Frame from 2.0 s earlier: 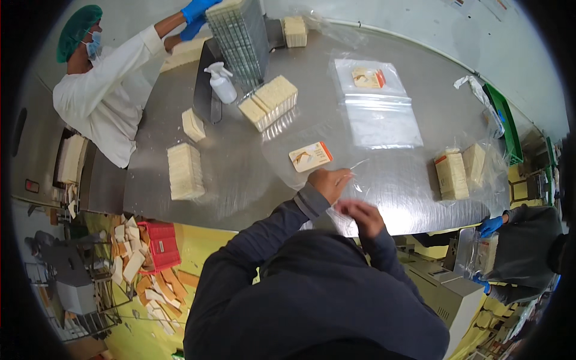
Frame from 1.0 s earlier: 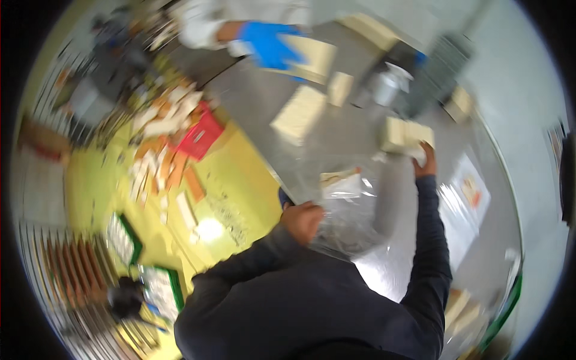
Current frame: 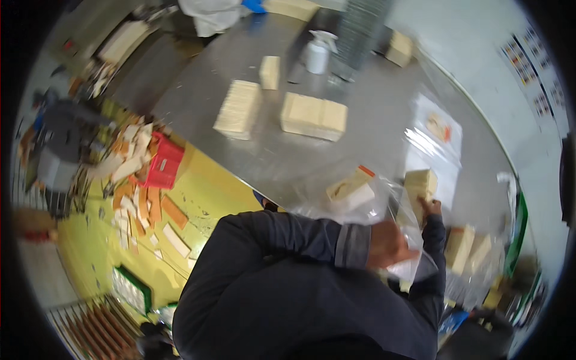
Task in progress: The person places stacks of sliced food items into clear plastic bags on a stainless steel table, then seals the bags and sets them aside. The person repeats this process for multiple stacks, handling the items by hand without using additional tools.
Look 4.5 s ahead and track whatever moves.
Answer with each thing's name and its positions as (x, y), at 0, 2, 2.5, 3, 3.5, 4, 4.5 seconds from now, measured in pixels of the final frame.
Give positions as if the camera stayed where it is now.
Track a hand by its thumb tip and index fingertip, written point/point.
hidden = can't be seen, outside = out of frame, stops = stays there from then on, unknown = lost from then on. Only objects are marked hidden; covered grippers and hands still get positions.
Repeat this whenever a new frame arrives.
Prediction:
tray of sliced bread: (420, 191) (406, 195) (419, 187) (398, 167) (440, 205) (438, 227) (336, 213)
clear plastic bag with label: (364, 207) (415, 203) (419, 204) (406, 200) (444, 216) (441, 223) (327, 209)
left hand: (402, 253)/(406, 249) (352, 220)/(348, 215) (366, 252)/(368, 248) (352, 262)/(357, 259) (379, 203)/(371, 201) (295, 109)/(298, 106) (287, 196)/(288, 197)
right hand: (421, 201)/(426, 203) (407, 195)/(412, 205) (424, 193)/(421, 203) (396, 166)/(405, 180) (409, 246)/(419, 228) (471, 248)/(471, 241) (358, 218)/(354, 214)

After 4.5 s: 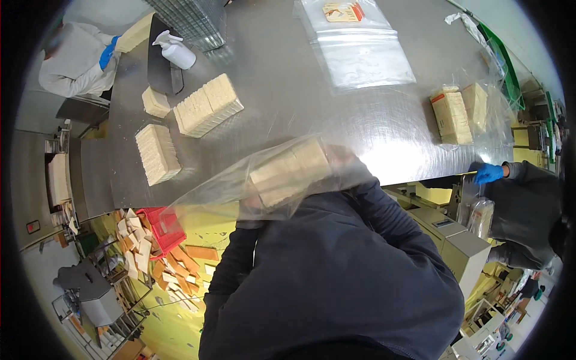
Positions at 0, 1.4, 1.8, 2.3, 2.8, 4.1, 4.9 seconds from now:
tray of sliced bread: (290, 172) (428, 136) (455, 130) (471, 122) stops
clear plastic bag with label: (275, 178) (439, 137) (463, 131) (477, 121) stops
clear plastic bag with label: hidden hidden (359, 44) (328, 61) (338, 88) (351, 104) (281, 95)
clear plastic bag with label: hidden hidden hidden (358, 48) (365, 95) stops
left hand: (246, 186)/(249, 186) (327, 128)/(329, 116) (334, 102)/(338, 86) (330, 115)/(330, 110) (324, 140)/(323, 139) (345, 150)/(354, 138) (299, 154)/(301, 143)
right hand: (323, 155)/(318, 152) (423, 170)/(426, 167) (419, 123)/(427, 127) (402, 125)/(404, 125) (330, 132)/(332, 137) (313, 95)/(314, 88) (275, 152)/(265, 136)

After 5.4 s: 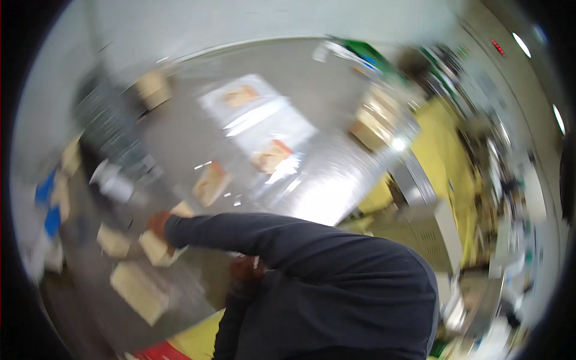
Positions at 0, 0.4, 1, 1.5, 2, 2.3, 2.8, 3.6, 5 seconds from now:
tray of sliced bread: (168, 236) (198, 220) (260, 230) (260, 209) (277, 193) (281, 199) (285, 182) (273, 189) (291, 170)
clear plastic bag with label: (220, 198) (232, 206) (247, 177) (270, 187) (294, 188) (288, 186) (296, 187) (280, 197) (297, 174)
left hand: (260, 260)/(257, 260) (237, 239)/(234, 228) (251, 194)/(255, 177) (255, 213)/(257, 198) (287, 239)/(288, 222) (263, 230)/(256, 221) (303, 242)/(313, 231) (257, 216)/(248, 207) (311, 246)/(289, 215)
right hand: (176, 252)/(153, 226) (197, 228)/(183, 196) (249, 223)/(257, 181) (274, 187)/(263, 190) (289, 176)/(293, 176) (292, 183)/(300, 182) (305, 169)/(311, 175) (293, 175)/(297, 169) (312, 161)/(321, 157)

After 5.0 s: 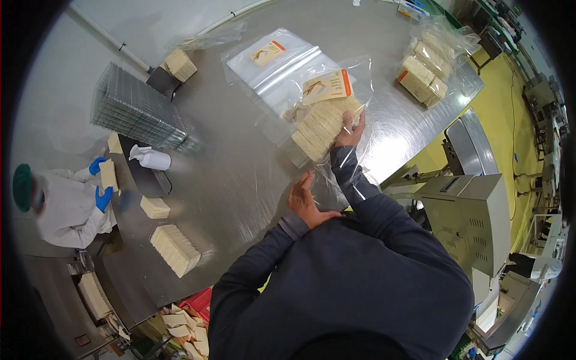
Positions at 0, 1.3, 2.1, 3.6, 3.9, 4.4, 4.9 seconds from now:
tray of sliced bread: (326, 126) (327, 84) (250, 205) (309, 213) (351, 178) (417, 108) (435, 83)
clear plastic bag with label: (331, 130) (344, 133) (255, 186) (310, 240) (351, 194) (423, 104) (439, 79)
clear plastic bag with label: (288, 130) (288, 130) (288, 130) (288, 130) (288, 130) (327, 146) (318, 143)
left hand: (339, 213)/(315, 177) (336, 236)/(340, 232) (169, 142)/(155, 135) (263, 221)/(262, 215) (304, 180)/(303, 166) (304, 196)/(304, 182) (301, 199)/(297, 187)
right hand: (347, 116)/(360, 111) (350, 84)/(354, 88) (387, 104)/(368, 73) (331, 184)/(327, 186) (378, 175)/(376, 173) (384, 119)/(391, 114) (397, 97)/(407, 89)

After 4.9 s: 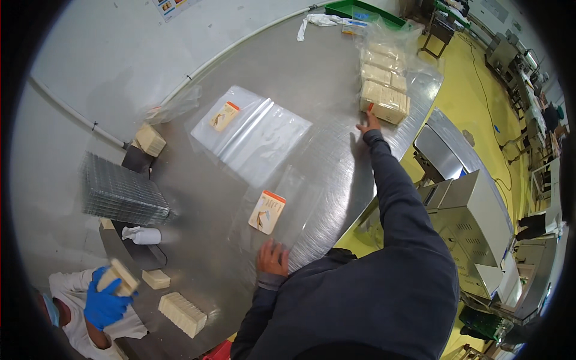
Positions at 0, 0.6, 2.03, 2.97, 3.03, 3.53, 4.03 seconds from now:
clear plastic bag with label: (274, 213) (270, 217) (280, 197) (274, 209) (276, 209) (274, 224) (275, 175)
left hand: (284, 254)/(277, 244) (264, 243)/(253, 235) (302, 242)/(299, 238) (289, 223)/(280, 236) (268, 216)/(268, 229) (320, 237)/(322, 228) (325, 277)/(331, 263)
right hand: (353, 126)/(362, 114) (314, 202)/(319, 201) (331, 195)/(332, 200) (316, 223)/(319, 224) (323, 219)/(326, 223) (287, 224)/(281, 218) (278, 165)/(263, 151)

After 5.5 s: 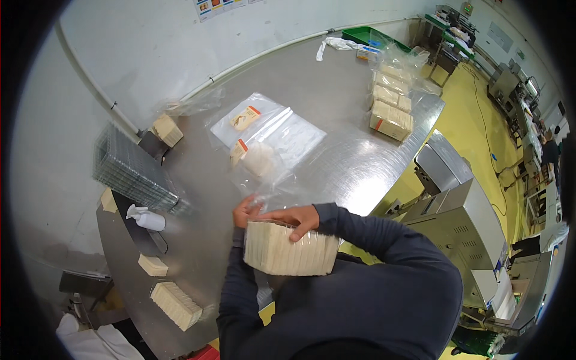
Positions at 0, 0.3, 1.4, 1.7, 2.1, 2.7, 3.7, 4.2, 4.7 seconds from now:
tray of sliced bread: (290, 247) (300, 229) (290, 184) (293, 175) (305, 168) (309, 149) (278, 176) (279, 179) (294, 211)
clear plastic bag with label: (261, 169) (255, 175) (296, 191) (302, 179) (314, 181) (323, 184) (291, 198) (285, 195) (282, 189)
left hand: (256, 201)/(259, 195) (276, 201)/(276, 186) (306, 248)/(282, 238) (314, 234)/(294, 226) (305, 234)/(301, 235) (327, 263)/(335, 255) (320, 256)/(323, 249) (286, 247)/(287, 237) (151, 198)/(167, 189)
right hand: (295, 242)/(255, 216) (289, 216)/(288, 187) (295, 167)/(312, 154) (304, 160)/(319, 151) (321, 157)/(333, 156) (330, 143)/(336, 150) (260, 201)/(261, 196) (278, 205)/(278, 203) (367, 90)/(360, 85)

